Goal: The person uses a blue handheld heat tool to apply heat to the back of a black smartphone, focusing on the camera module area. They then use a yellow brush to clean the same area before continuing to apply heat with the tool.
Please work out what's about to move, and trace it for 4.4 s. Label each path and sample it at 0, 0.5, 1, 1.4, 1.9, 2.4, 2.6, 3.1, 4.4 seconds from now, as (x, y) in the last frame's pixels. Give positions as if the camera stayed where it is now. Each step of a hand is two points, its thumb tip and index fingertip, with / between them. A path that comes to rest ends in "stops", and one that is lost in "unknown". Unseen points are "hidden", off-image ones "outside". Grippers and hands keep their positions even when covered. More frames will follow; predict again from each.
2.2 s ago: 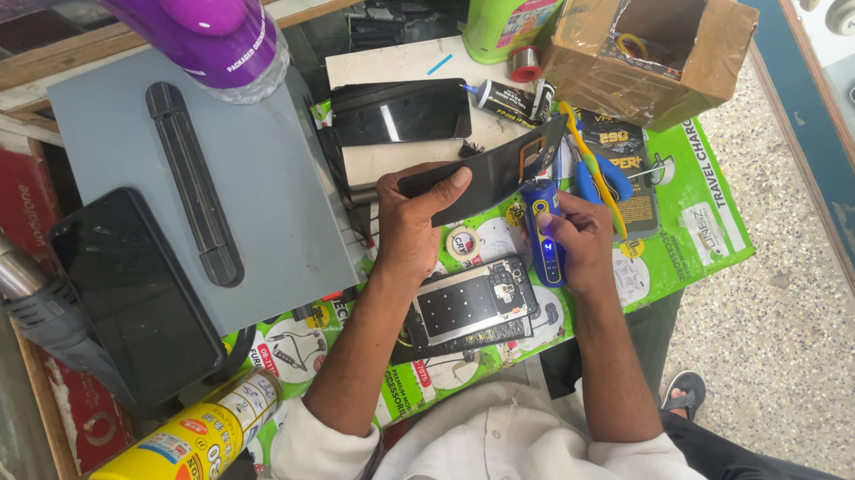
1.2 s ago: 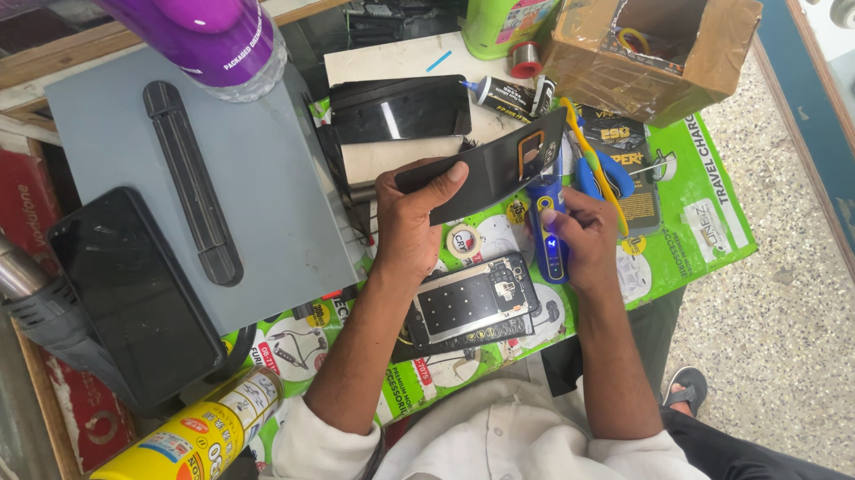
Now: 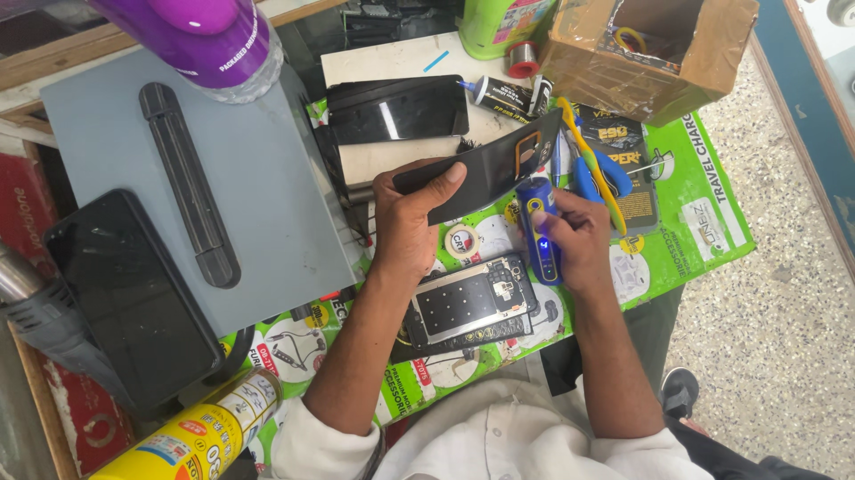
black phone screen panel: (478, 171) (480, 170) (489, 176) (510, 164) (449, 160) (454, 162) (458, 165) (472, 184) (477, 202)
blue handheld electric tool: (540, 231) (567, 227) (583, 217) (597, 212) (572, 219) (530, 240) stops
left hand: (456, 170)/(460, 164) (448, 165)/(449, 158) (460, 169)/(454, 152) (488, 186)/(492, 168) (490, 181)/(505, 188) (493, 176)/(501, 171) (500, 177)/(502, 171) (507, 192)/(512, 192) (515, 195)/(526, 171)
right hand: (543, 217)/(529, 207) (577, 207)/(558, 203) (561, 196)/(584, 181) (576, 188)/(604, 177) (577, 187)/(573, 172) (539, 231)/(506, 195) (533, 227)/(506, 195) (533, 229)/(510, 205) (537, 230)/(509, 206)

